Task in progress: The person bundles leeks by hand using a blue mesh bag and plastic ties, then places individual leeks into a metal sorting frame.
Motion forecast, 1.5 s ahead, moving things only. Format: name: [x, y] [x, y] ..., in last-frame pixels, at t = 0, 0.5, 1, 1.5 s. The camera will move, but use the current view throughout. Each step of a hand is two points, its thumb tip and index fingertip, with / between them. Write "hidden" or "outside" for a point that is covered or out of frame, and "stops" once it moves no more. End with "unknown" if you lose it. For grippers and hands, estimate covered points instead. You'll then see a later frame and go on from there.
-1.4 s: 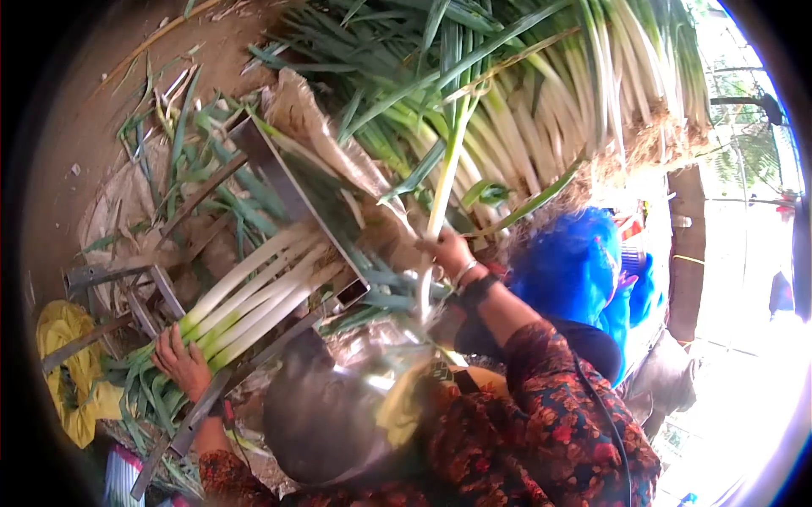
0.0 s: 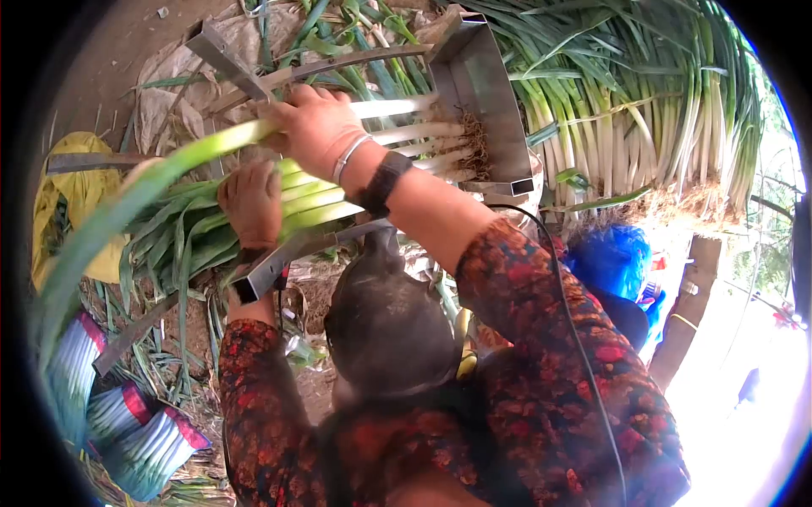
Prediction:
long leek with white stalk and green leaves: [228, 139] [282, 150] [302, 149] [302, 149]
left hand: [275, 176]/[267, 163] [278, 175]/[266, 154] [278, 171]/[271, 145] [269, 168]/[261, 144]
right hand: [275, 145]/[269, 117] [336, 137]/[349, 133] [596, 133]/[577, 116] [588, 121]/[586, 119]

